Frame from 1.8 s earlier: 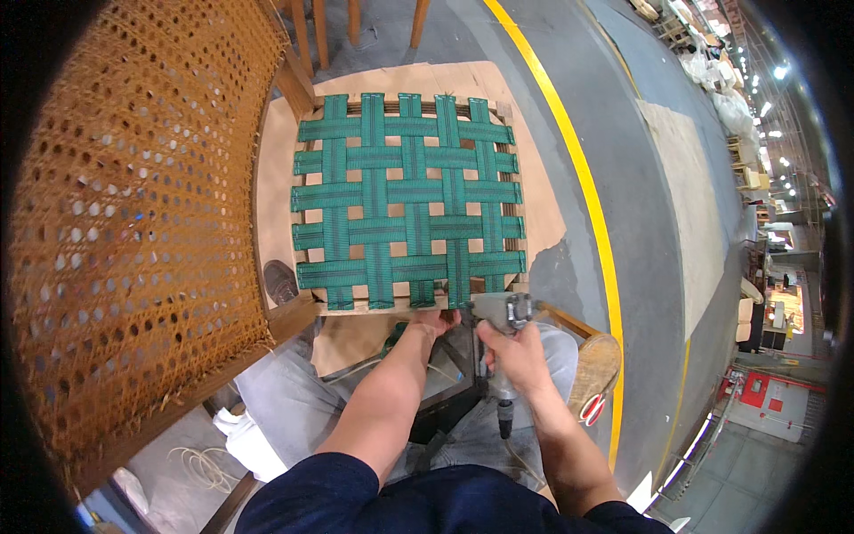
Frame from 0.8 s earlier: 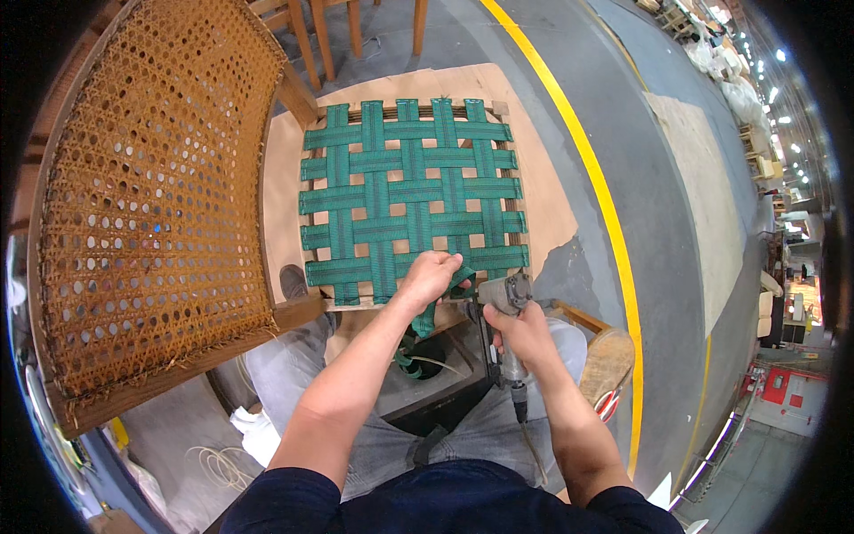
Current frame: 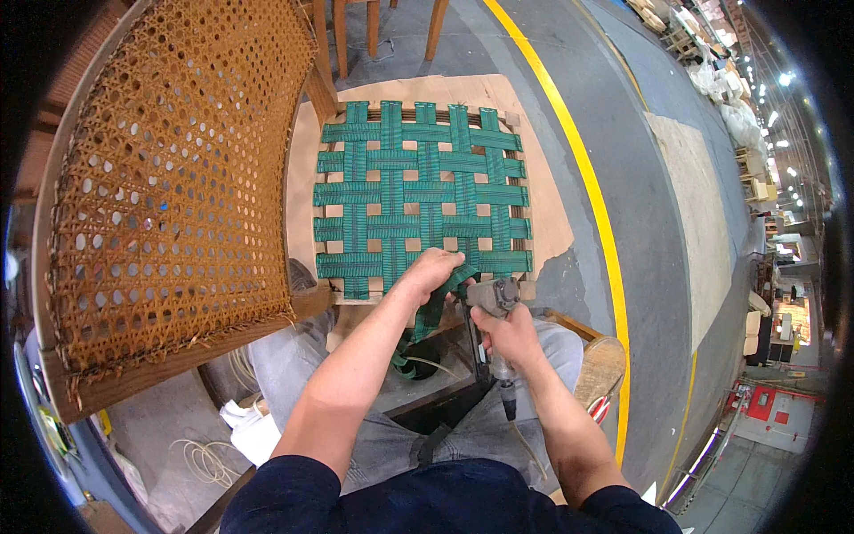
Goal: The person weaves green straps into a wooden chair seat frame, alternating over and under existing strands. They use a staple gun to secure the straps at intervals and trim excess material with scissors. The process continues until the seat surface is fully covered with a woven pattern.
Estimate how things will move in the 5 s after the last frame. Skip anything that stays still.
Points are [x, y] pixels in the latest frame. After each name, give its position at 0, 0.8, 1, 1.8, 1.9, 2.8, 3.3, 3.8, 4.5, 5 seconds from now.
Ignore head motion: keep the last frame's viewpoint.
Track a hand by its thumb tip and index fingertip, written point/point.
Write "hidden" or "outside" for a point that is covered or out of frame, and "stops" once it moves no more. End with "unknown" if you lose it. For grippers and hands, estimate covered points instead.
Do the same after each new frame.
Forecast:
wooden chair with cane back and green woven seat: [380, 202] [380, 202] [380, 202] [380, 202] [380, 202] [380, 202] [383, 191] [337, 226] [348, 218] [348, 218]
gray pneumatic staple gun: [492, 320] [617, 380] [606, 382] stops
scissors with red and white handles: [596, 410] hidden hidden [596, 418] [613, 398] [529, 317] [599, 399] [597, 397] [606, 400] [606, 400]
long green webbing strap: [434, 308] [440, 305] [442, 323] [448, 311] [439, 313] [441, 327] [444, 307] [376, 345] [411, 348] [442, 293]
left hand: [467, 253]/[472, 271] [452, 299]/[445, 286] [451, 306]/[447, 309] [453, 265]/[464, 270] [447, 266]/[458, 272] [453, 301]/[459, 305] [432, 272]/[440, 274] [358, 315]/[367, 312] [354, 292]/[355, 265] [397, 229]/[387, 227]
right hand: [477, 311]/[477, 309] [608, 354]/[594, 358] [590, 363]/[585, 372] [599, 412]/[601, 403] [610, 401]/[615, 386] [534, 320]/[544, 298] [595, 402]/[607, 399] [611, 377]/[621, 369] [467, 403]/[463, 399] [484, 322]/[488, 307]

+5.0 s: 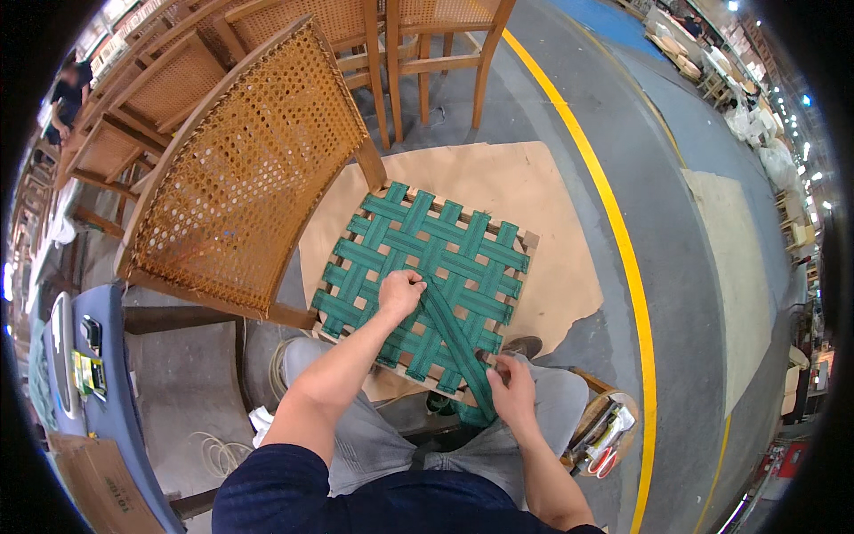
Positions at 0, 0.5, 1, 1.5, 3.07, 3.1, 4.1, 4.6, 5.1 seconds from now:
gray pneumatic staple gun: [600, 431] [600, 431] [600, 431] [600, 431] hidden hidden hidden [606, 430] [604, 303]
long green webbing strap: [455, 340] [414, 297] [414, 292] [413, 260] [424, 271] [423, 268] [419, 269] [384, 263] [422, 263]
left hand: [425, 284]/[418, 281] [411, 264]/[406, 268] [414, 265]/[408, 269] [391, 225]/[393, 239] [378, 262]/[383, 261] [376, 249]/[379, 247] [394, 222]/[387, 210] [378, 217]/[373, 208] [391, 223]/[382, 208]
right hand: [486, 368]/[493, 356] [450, 274]/[421, 285] [430, 282]/[409, 291] [471, 350]/[476, 327] [401, 228]/[403, 228] [398, 221]/[400, 221] [452, 207]/[454, 204] [596, 436]/[605, 437] [609, 314]/[624, 296]

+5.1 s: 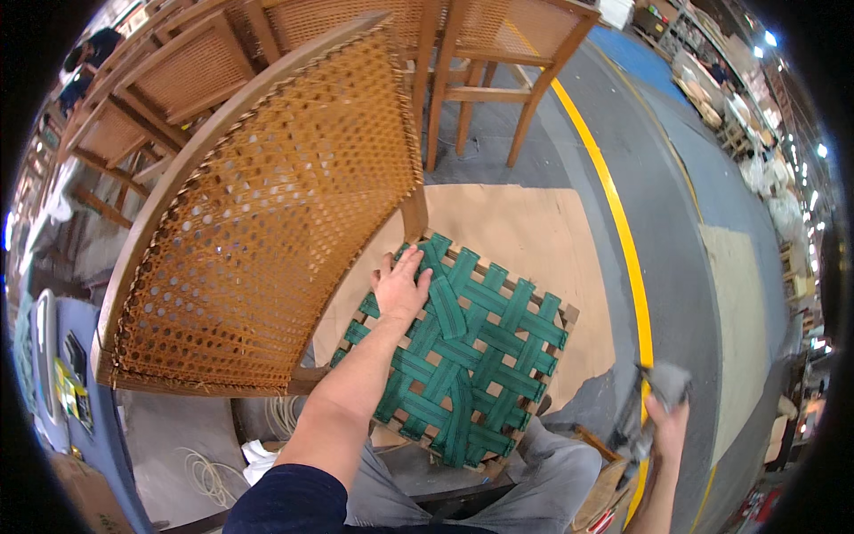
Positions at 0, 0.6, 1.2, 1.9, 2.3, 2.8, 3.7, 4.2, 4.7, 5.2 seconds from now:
wooden chair with cane back and green woven seat: [414, 330] [414, 330] [414, 330] [414, 330] [414, 330] [414, 330] [414, 318] [438, 326] [438, 326] [433, 304]
gray pneumatic staple gun: [654, 407] [439, 249] [428, 256] [426, 258] [443, 258] [665, 466] [588, 492] [589, 517] stops
long green webbing strap: [448, 310] [467, 319] [464, 329] [467, 329] [465, 310] [442, 346] [442, 346] [448, 380] [467, 367] [458, 413]
left hand: [428, 272]/[419, 252] [435, 272]/[427, 252] [428, 276]/[427, 258] [425, 278]/[429, 268] [428, 280]/[432, 269] [418, 318]/[416, 301] [399, 378]/[404, 372] [459, 438]/[459, 447] [438, 431]/[435, 432] [408, 365]/[405, 372]
right hand: [643, 400]/[657, 381] [438, 242]/[446, 244] [431, 246]/[438, 250] [428, 250]/[435, 251] [443, 250]/[451, 249] [669, 441]/[664, 444] [598, 483]/[602, 481] [579, 454]/[578, 447] [475, 388]/[467, 400] [474, 467]/[467, 480]

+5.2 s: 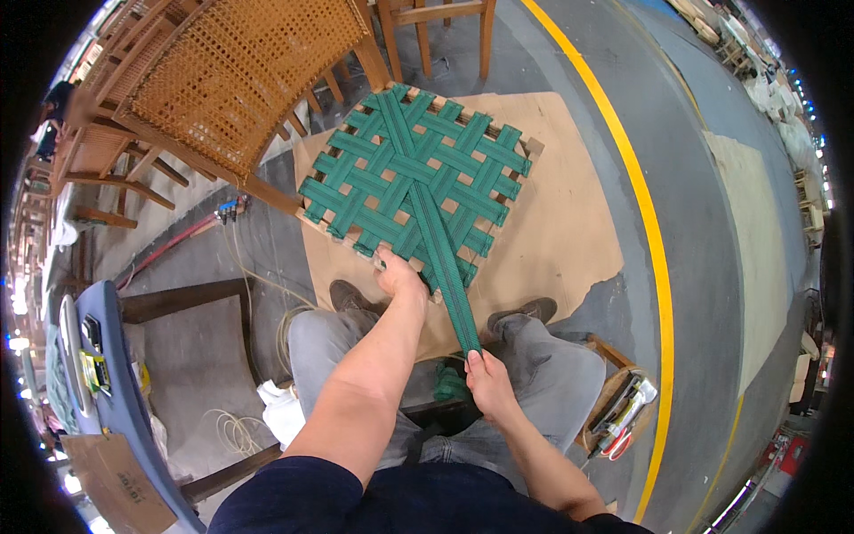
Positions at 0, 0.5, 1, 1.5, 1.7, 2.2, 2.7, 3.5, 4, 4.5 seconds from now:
gray pneumatic staple gun: [623, 410] [623, 410] [623, 410] [623, 410] [623, 410] [632, 402] [503, 311] [469, 313] [506, 313] [485, 305]
long green webbing strap: [451, 294] [462, 282] [462, 280] [462, 294] [436, 314] [453, 304] [472, 293] [475, 274] [445, 298] [444, 296]
left hand: [378, 242]/[386, 257] [382, 238]/[388, 254] [387, 244]/[392, 258] [471, 313]/[449, 323] [454, 307]/[431, 320] [462, 313]/[442, 316] [473, 314]/[458, 323] [472, 320]/[461, 323] [442, 257]/[450, 270] [444, 239]/[453, 249]
right hand: [471, 348]/[467, 367] [467, 332]/[471, 347] [461, 324]/[466, 333] [458, 331]/[462, 329] [573, 347]/[577, 339] [633, 404]/[645, 393] [491, 303]/[495, 312] [456, 308]/[464, 315] [485, 305]/[490, 314] [465, 305]/[474, 302]

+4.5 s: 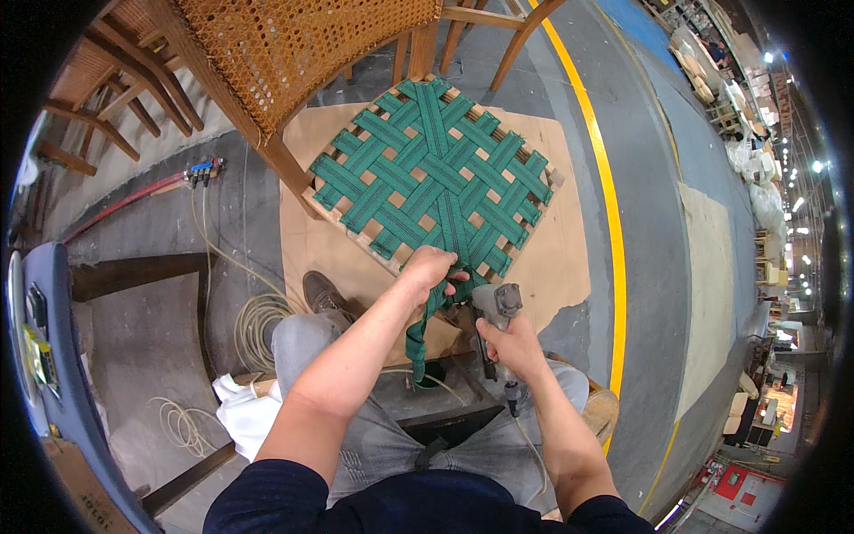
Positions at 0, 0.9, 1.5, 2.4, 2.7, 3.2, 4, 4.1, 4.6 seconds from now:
wooden chair with cane back and green woven seat: [404, 156] [404, 156] [404, 156] [404, 156] [404, 156] [404, 156] [373, 162] [395, 149] [453, 176]
gray pneumatic staple gun: [498, 326] [616, 424] [601, 426] stops
scissors with red and white handles: [592, 455] [592, 455] [577, 414] [541, 331] [478, 301] [619, 401] hidden hidden hidden
long green webbing strap: [431, 304] [432, 316] [420, 338] [433, 314] [433, 322] [472, 357] [380, 354] [399, 342] [388, 332]
left hand: [456, 251]/[460, 262] [449, 288]/[451, 293] [435, 303]/[439, 313] [450, 269]/[453, 283] [456, 285]/[458, 298] [477, 316]/[480, 317] [347, 334]/[359, 324] [362, 327]/[375, 318] [357, 303]/[367, 292]
right hand: [476, 324]/[482, 320] [623, 405]/[613, 408] [585, 437]/[590, 433] [545, 353]/[557, 327] [489, 310]/[489, 291] [608, 395]/[625, 393] [548, 234]/[547, 225] [510, 188]/[507, 188] [523, 259]/[512, 259]

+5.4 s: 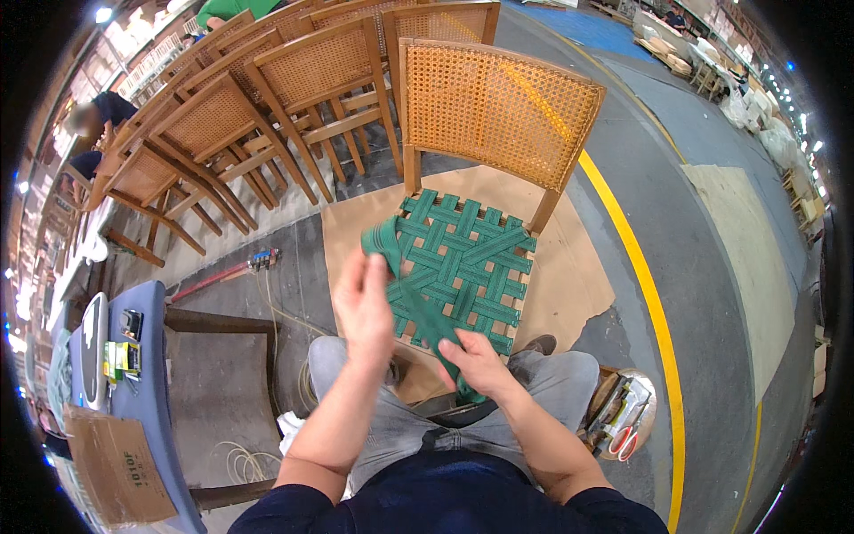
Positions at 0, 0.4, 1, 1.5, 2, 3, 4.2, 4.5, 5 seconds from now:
long green webbing strap: [416, 304] [457, 356] [478, 317] [458, 289] [464, 268] [437, 229] [434, 239] [444, 238] [435, 246]
left hand: [374, 253]/[373, 235] [454, 369]/[471, 371] [456, 255]/[453, 254] [457, 280]/[451, 276] [444, 264]/[440, 272] [425, 231]/[428, 224] [415, 218]/[413, 212] [429, 223]/[424, 208] [424, 220]/[421, 207]
right hand: [441, 346]/[432, 334] [465, 369]/[461, 376] [496, 359]/[496, 365] [457, 292]/[453, 291] [481, 269]/[455, 270] [446, 228]/[444, 221] [429, 209]/[427, 211] [432, 200]/[438, 195] [652, 405]/[657, 411]

